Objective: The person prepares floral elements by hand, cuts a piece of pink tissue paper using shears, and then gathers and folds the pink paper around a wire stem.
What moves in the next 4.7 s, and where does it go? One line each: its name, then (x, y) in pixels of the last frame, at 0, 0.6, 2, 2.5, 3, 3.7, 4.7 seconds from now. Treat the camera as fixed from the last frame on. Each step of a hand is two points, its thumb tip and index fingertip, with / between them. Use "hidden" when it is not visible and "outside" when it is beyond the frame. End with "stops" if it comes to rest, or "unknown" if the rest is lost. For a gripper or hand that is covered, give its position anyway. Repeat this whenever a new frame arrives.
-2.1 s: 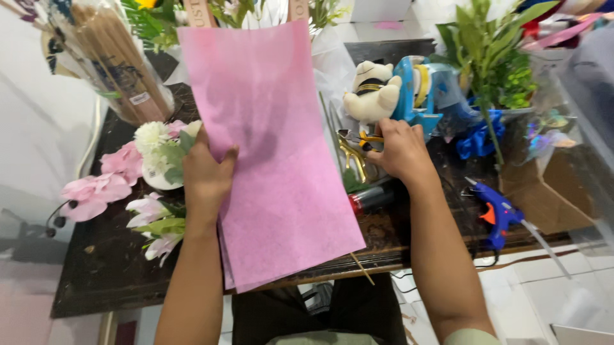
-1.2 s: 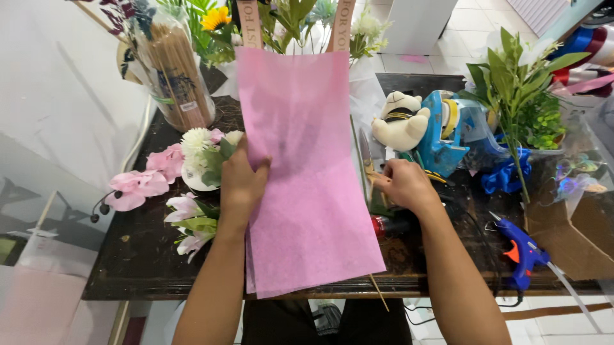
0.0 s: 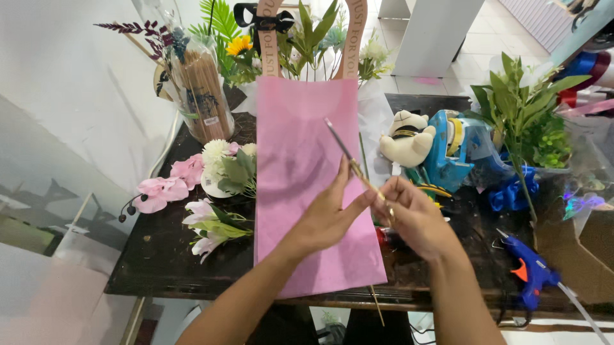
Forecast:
pink tissue paper sheet: (309, 182) (313, 187) (312, 195) (315, 197) (324, 198) (329, 209) (328, 212)
gold-handled shears: (357, 171) (426, 233) outside outside outside outside (396, 288)
left hand: (382, 197)/(348, 158) (381, 310)/(377, 246) (346, 282)/(349, 275) (343, 287)/(348, 281) (334, 290)/(343, 282) (329, 312)/(346, 301) (319, 322)/(331, 312)
right hand: (379, 208)/(379, 201) (422, 288)/(425, 291) outside outside outside (427, 337)/outside (413, 258)/(381, 289)

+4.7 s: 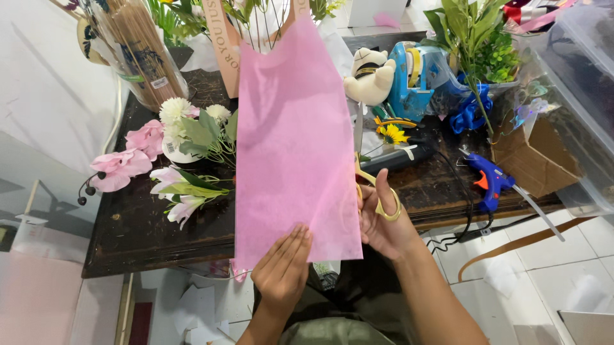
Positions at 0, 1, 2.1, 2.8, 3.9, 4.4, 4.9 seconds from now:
pink tissue paper sheet: (296, 149) (281, 160) (281, 135) (279, 132) (348, 49) (338, 64) (355, 62)
gold-handled shears: (359, 168) (345, 93) (359, 107) (345, 102) stops
left hand: (303, 251)/(313, 241) (269, 270)/(287, 253) (303, 214)/(305, 202) (305, 208)/(305, 195) (288, 106)/(292, 100) (356, 148)/(315, 113) (343, 136)/(322, 111)
right hand: (382, 178)/(356, 213) (373, 93)/(355, 131) (362, 129)/(364, 140) (324, 154)/(315, 154) (393, 42)/(397, 63) (382, 52)/(391, 82) (398, 53)/(398, 81)

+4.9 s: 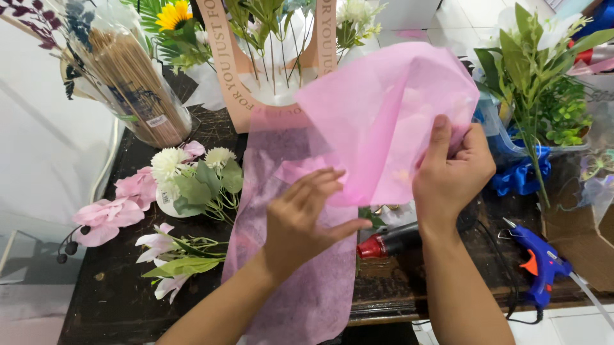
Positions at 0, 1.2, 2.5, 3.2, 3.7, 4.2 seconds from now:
pink tissue paper sheet: (389, 125) (386, 100) (274, 123) (311, 129) (311, 122) (280, 116)
left hand: (369, 225)/(345, 194) (308, 178)/(303, 187) (305, 163)/(271, 140) (320, 177)/(295, 149) (312, 178)/(290, 153) (259, 152)/(244, 138)
right hand: (447, 122)/(443, 154) (450, 116)/(449, 145) (336, 179)/(338, 181) (359, 150)/(360, 144) (387, 135)/(387, 134) (389, 132)/(382, 133)

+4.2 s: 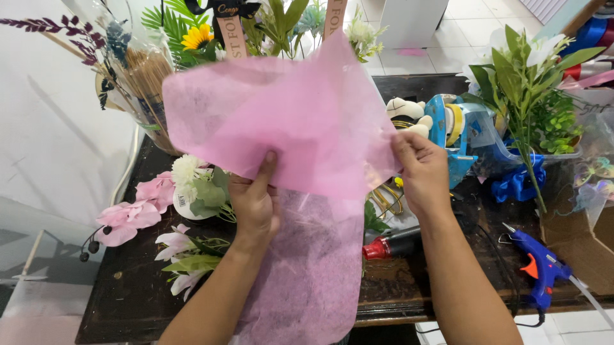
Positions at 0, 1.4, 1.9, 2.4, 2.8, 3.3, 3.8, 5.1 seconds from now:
pink tissue paper sheet: (293, 125) (319, 119) (293, 133) (325, 179) (320, 172) (322, 172) (338, 156) (351, 175)
left hand: (274, 157)/(260, 144) (313, 174)/(298, 156) (309, 169)/(287, 155) (347, 191)/(316, 167) (344, 197)/(323, 173) (336, 213)/(329, 194) (361, 227)/(355, 208) (338, 217)/(333, 195)
right hand: (393, 139)/(386, 141) (365, 165)/(362, 143) (363, 164)/(369, 142) (397, 169)/(382, 173) (394, 172)/(372, 166) (401, 168)/(374, 161) (393, 173)/(372, 166) (381, 170)/(390, 156)

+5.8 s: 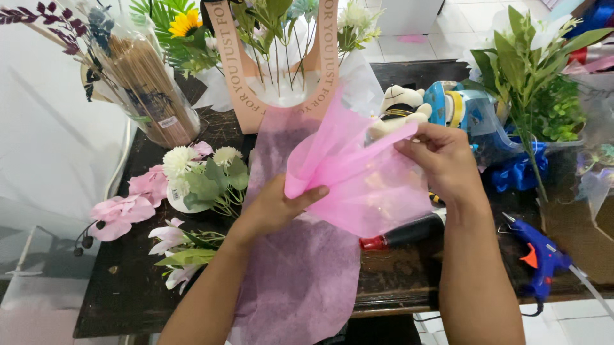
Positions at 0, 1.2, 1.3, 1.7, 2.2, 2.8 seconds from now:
pink tissue paper sheet: (355, 172) (304, 107) (305, 109) (333, 137) (294, 111) (276, 120)
left hand: (335, 192)/(328, 197) (304, 160)/(292, 153) (300, 161)/(294, 156) (331, 193)/(329, 172) (335, 174)/(321, 163) (317, 168)/(309, 162)
right hand: (398, 153)/(400, 145) (380, 147)/(365, 135) (343, 180)/(344, 169) (353, 159)/(353, 161) (315, 197)/(323, 184) (320, 205)/(320, 201)

